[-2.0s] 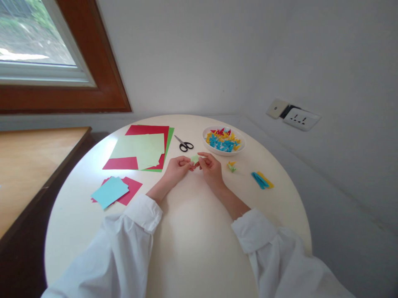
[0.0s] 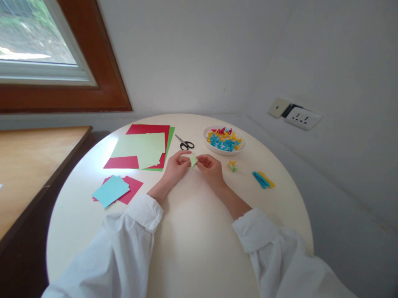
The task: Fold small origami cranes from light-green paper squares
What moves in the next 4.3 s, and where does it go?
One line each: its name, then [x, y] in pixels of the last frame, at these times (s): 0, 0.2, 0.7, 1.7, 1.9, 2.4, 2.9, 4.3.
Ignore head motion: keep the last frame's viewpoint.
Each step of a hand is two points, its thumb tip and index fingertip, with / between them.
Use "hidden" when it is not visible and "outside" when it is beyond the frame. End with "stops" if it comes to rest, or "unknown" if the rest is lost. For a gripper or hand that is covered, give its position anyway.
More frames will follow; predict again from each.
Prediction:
left hand: [194, 162]/[192, 155] [192, 164]/[193, 160] [193, 160]/[191, 161] [193, 160]/[194, 156] [194, 159]/[194, 156] [196, 162]/[195, 158] [194, 160]/[193, 161] [183, 149]/[183, 154]
right hand: [195, 162]/[196, 159] [196, 162]/[197, 159] [196, 160]/[195, 160] [197, 160]/[195, 155] [197, 160]/[195, 155] [196, 160]/[195, 159] [195, 160]/[195, 161] [191, 166]/[198, 172]

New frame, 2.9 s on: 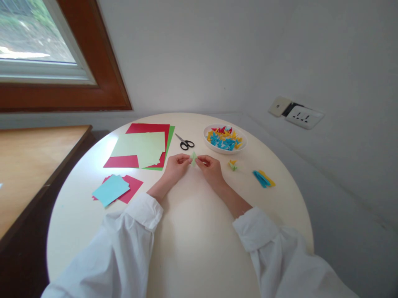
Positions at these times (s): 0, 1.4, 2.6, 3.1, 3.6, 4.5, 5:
left hand: [195, 159]/[193, 160] [183, 148]/[183, 153] [196, 159]/[191, 164] [194, 158]/[193, 164] [190, 154]/[186, 162] [191, 160]/[191, 160] [194, 161]/[193, 160]
right hand: [195, 159]/[195, 160] [191, 165]/[198, 171] [196, 157]/[198, 163] [195, 158]/[199, 167] [195, 161]/[198, 155] [194, 162]/[194, 161] [196, 161]/[196, 162]

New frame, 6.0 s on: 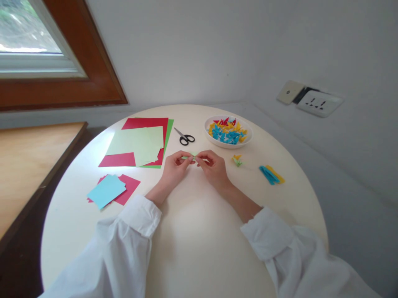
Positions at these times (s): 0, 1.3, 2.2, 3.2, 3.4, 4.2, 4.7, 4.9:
left hand: [195, 158]/[192, 158] [196, 157]/[192, 158] [194, 159]/[191, 160] [194, 156]/[186, 156] stops
right hand: [196, 158]/[197, 159] [196, 157]/[199, 158] [195, 157]/[199, 158] [196, 157]/[200, 158] [196, 157]/[200, 158] [195, 156]/[200, 151] [192, 161]/[196, 150] [193, 159]/[195, 149]

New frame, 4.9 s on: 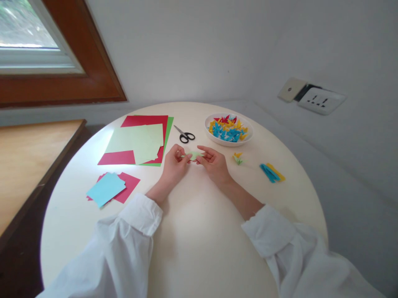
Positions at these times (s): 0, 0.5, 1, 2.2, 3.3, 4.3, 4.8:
left hand: [193, 155]/[184, 155] [198, 153]/[194, 157] [198, 155]/[193, 160] [191, 154]/[194, 147] [194, 156]/[190, 153] [197, 155]/[195, 154] [196, 155]/[194, 155]
right hand: [194, 157]/[196, 147] [194, 156]/[198, 147] [195, 156]/[196, 153] [194, 158]/[195, 149] [191, 160]/[194, 159] [196, 155]/[197, 155] [196, 155]/[197, 156]

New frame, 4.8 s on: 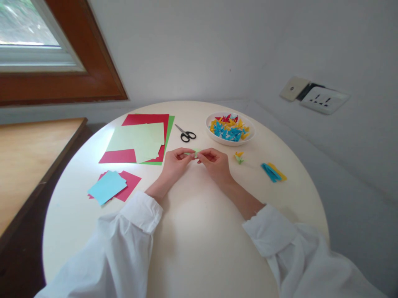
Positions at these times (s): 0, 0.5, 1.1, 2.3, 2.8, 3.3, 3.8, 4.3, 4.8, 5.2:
left hand: [197, 154]/[195, 154] [197, 155]/[195, 155] [197, 155]/[195, 155] [196, 153]/[192, 154] [193, 153]/[189, 159] [203, 154]/[195, 162] [202, 153]/[196, 164] [202, 152]/[194, 163] [195, 149]/[193, 152] [194, 151]/[192, 151]
right hand: [197, 154]/[198, 155] [197, 155]/[199, 157] [196, 156]/[200, 157] [194, 157]/[203, 154] [194, 158]/[197, 149] [195, 151]/[202, 164] [197, 151]/[200, 164] [197, 150]/[200, 164] [198, 151]/[196, 152] [197, 155]/[197, 152]

